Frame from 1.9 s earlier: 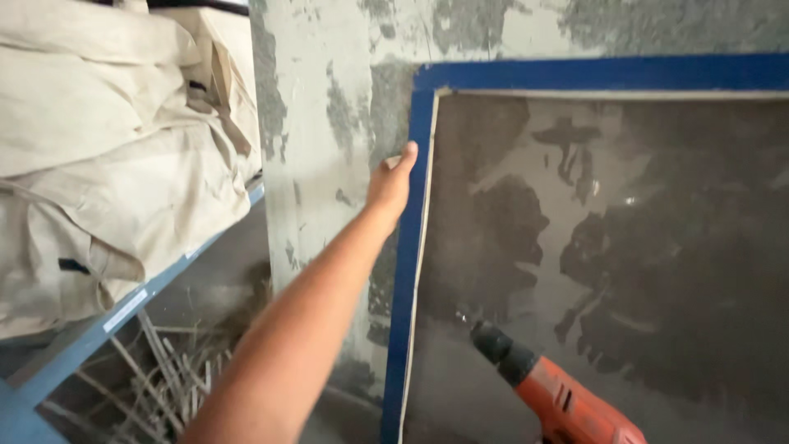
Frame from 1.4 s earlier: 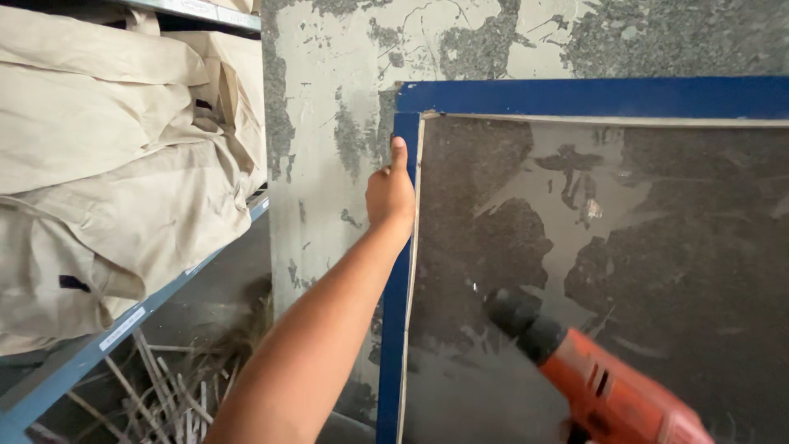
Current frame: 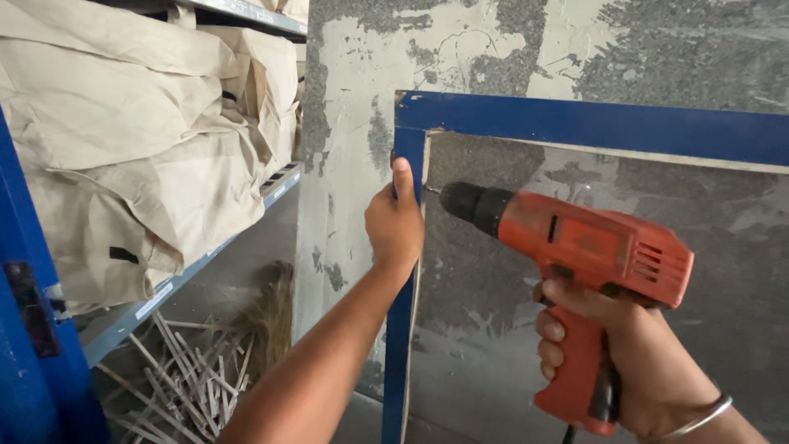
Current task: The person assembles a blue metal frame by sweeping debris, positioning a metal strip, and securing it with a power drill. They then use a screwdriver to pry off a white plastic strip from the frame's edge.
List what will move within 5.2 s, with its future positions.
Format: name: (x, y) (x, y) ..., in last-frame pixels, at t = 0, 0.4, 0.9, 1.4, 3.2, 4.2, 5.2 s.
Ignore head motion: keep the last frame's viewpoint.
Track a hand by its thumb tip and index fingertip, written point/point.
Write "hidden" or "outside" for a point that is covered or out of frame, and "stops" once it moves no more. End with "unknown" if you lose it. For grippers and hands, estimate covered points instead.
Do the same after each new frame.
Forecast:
orange power drill: (579, 253) (588, 247) (598, 254) (613, 309) outside outside outside
left hand: (404, 162)/(418, 202) (402, 164)/(419, 205) (404, 163)/(423, 206) (425, 182)/(395, 164) (505, 240)/(494, 232) outside outside
right hand: (548, 286)/(546, 286) (557, 281)/(548, 276) (566, 287)/(557, 289) (587, 341)/(574, 335) outside outside unknown

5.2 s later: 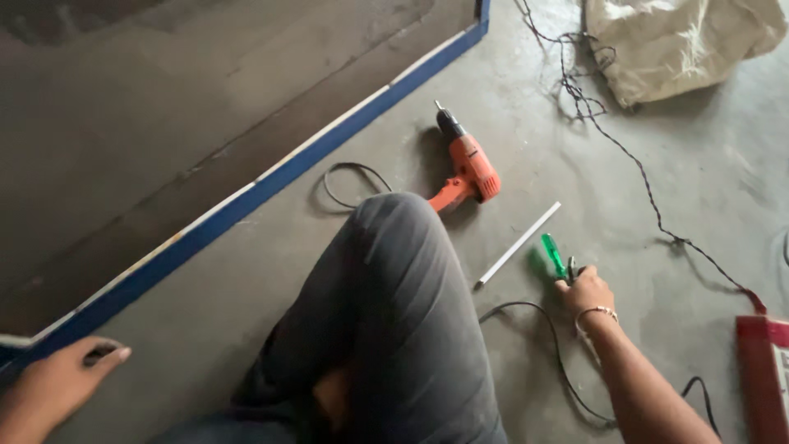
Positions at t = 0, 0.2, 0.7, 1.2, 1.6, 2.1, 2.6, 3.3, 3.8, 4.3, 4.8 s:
green-handled screwdriver: (562, 271) (571, 187) (129, 225) (147, 243) (39, 344) outside outside outside (33, 197) (47, 184) (79, 145)
blue-handled pliers: (574, 274) (582, 190) (145, 266) (245, 240) (256, 257) (289, 241) (289, 241) (289, 241) (275, 245) (240, 231) (192, 143)
blue frame with panel and white edge strips: (185, 111) (185, 111) (185, 111) (185, 111) (185, 111) (166, 58) (128, 68) (4, 109) stops
left hand: (126, 355)/(107, 354) (117, 343)/(109, 336) (159, 319)/(104, 294) (136, 293)/(141, 283) (23, 319)/(33, 306) outside outside outside outside (14, 131)/(22, 161) (65, 96)/(97, 138)
right hand: (562, 282)/(582, 276) (568, 194)/(578, 186) (84, 251)/(83, 228) (202, 228)/(199, 223) (262, 266)/(258, 254) (281, 168)/(287, 172) (274, 163)/(285, 165) (242, 229)/(252, 208) (283, 257)/(273, 227) (247, 242)/(254, 227) (212, 157)/(213, 170)

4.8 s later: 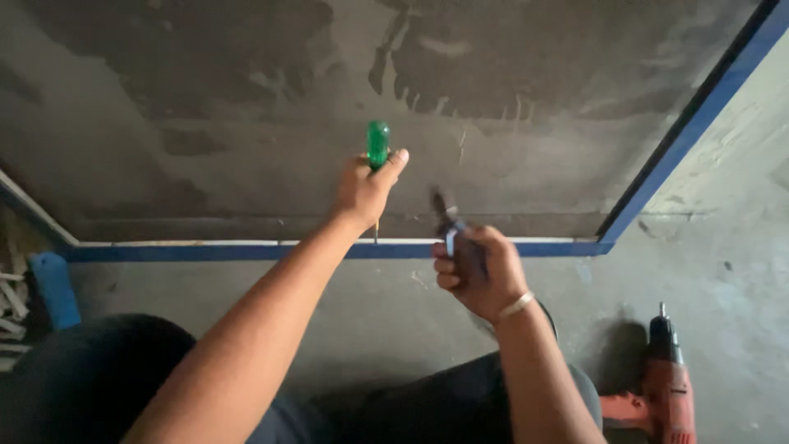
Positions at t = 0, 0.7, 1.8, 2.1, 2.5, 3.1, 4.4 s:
green-handled screwdriver: (377, 175) (398, 179) (396, 175) (388, 175) (370, 177) (376, 349) (496, 257)
blue-handled pliers: (455, 234) (443, 14) (450, 193) (470, 298) (459, 312) stops
left hand: (403, 154)/(394, 183) (410, 159)/(399, 184) (411, 165)/(397, 171) (353, 255)/(344, 232) (341, 270)/(337, 238) (345, 268)/(339, 240) (329, 253)/(322, 241)
right hand: (451, 242)/(441, 247) (446, 71)/(446, 48) (476, 216)/(482, 207) (473, 302)/(485, 285) (326, 118)/(338, 124) (364, 406)/(347, 382) (524, 270)/(519, 255)

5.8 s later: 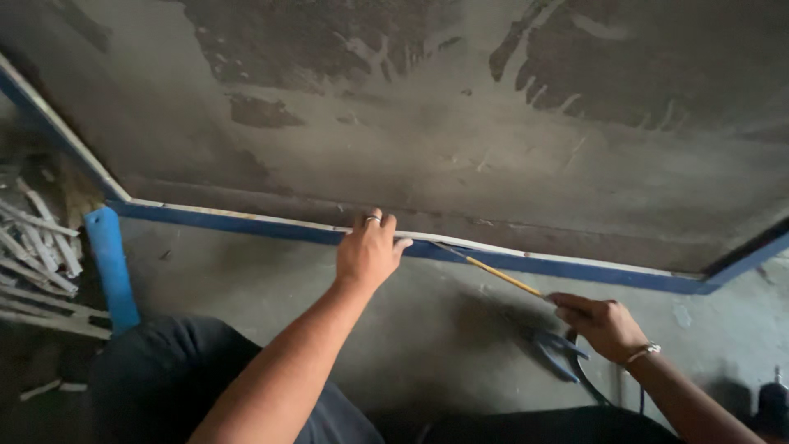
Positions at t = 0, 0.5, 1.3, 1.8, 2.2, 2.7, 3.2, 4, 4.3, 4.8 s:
green-handled screwdriver: (536, 294) (549, 278) (546, 287) (534, 287) (527, 296) (518, 306) (520, 288) (533, 263) (522, 286) (525, 289)
left hand: (408, 242)/(387, 221) (410, 239)/(386, 221) (412, 238)/(387, 223) (410, 239)/(388, 224) (412, 239)/(388, 224) (413, 240)/(388, 224) (411, 240)/(389, 225) (336, 241)/(308, 236) (335, 247)/(298, 241) (338, 241)/(304, 231)
right hand: (560, 312)/(549, 299) (577, 304)/(569, 282) (577, 311)/(572, 291) (550, 310)/(548, 289) (549, 320)/(535, 300) (538, 326)/(524, 306) (540, 307)/(526, 285) (574, 291)/(561, 270) (551, 308)/(531, 286) (547, 316)/(530, 297)

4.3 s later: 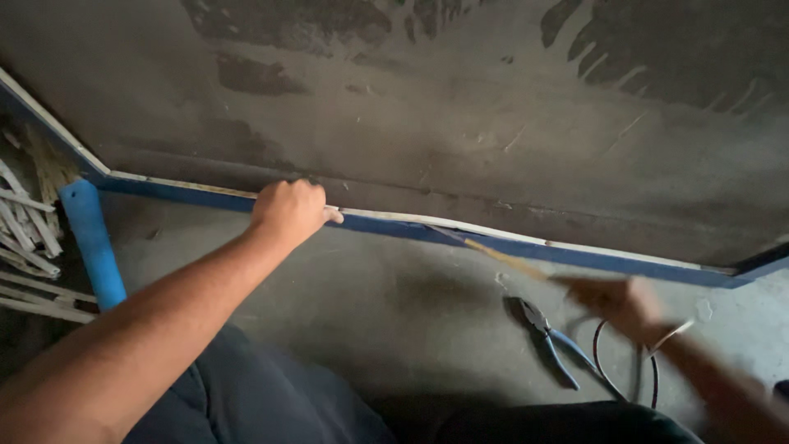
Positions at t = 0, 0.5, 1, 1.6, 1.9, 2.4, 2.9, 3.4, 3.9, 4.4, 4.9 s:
green-handled screwdriver: (540, 274) (542, 276) (553, 253) (529, 270) (539, 253) (539, 248) (503, 298) (519, 302) (508, 275) (518, 274) (520, 260)
left hand: (338, 225)/(299, 217) (342, 219)/(305, 207) (360, 219)/(319, 211) (361, 215)/(322, 213) (362, 217)/(323, 215) (364, 217)/(326, 214) (368, 214)/(333, 207) (371, 214)/(333, 212) (371, 215)/(335, 211) (370, 217)/(332, 210) (367, 220)/(328, 218)
right hand: (569, 297)/(548, 272) (563, 305)/(546, 284) (584, 277)/(571, 260) (553, 295)/(541, 273) (576, 278)/(569, 262) (565, 274)/(548, 251) (515, 328)/(509, 292) (538, 337)/(530, 299) (520, 300)/(519, 287) (539, 307)/(522, 273) (556, 285)/(539, 262)

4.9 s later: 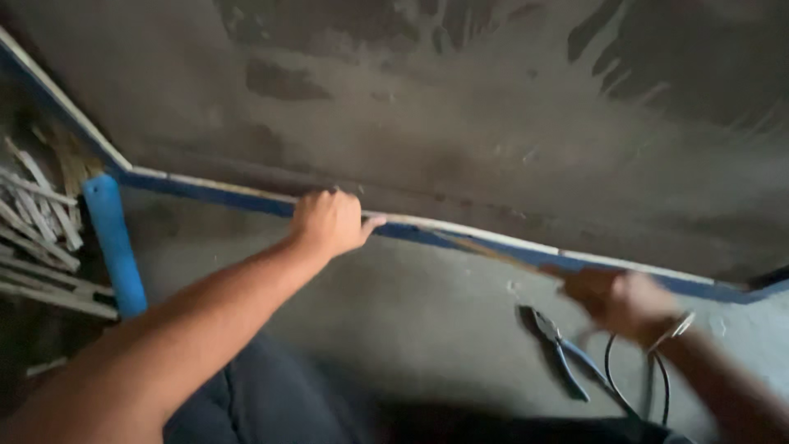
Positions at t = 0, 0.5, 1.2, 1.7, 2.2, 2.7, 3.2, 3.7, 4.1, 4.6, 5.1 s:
green-handled screwdriver: (533, 268) (541, 260) (547, 261) (542, 249) (520, 280) (539, 258) (507, 237) (510, 292) (514, 307) (569, 313) (564, 319)
left hand: (382, 222)/(344, 220) (332, 201)/(314, 199) (260, 200)/(244, 201) (263, 201)/(249, 199) (261, 201)/(249, 200) (263, 201)/(250, 200) (264, 206)/(247, 201) (265, 202)/(247, 199) (264, 202)/(247, 194) (402, 238)/(391, 221) (419, 227)/(410, 216)
right hand: (568, 294)/(552, 271) (567, 286)/(549, 259) (591, 291)/(576, 276) (584, 269)/(565, 248) (548, 304)/(527, 277) (578, 285)/(566, 266) (544, 263)/(536, 251) (525, 317)/(518, 292) (553, 337)/(547, 313) (585, 348)/(582, 319) (574, 347)/(575, 320)

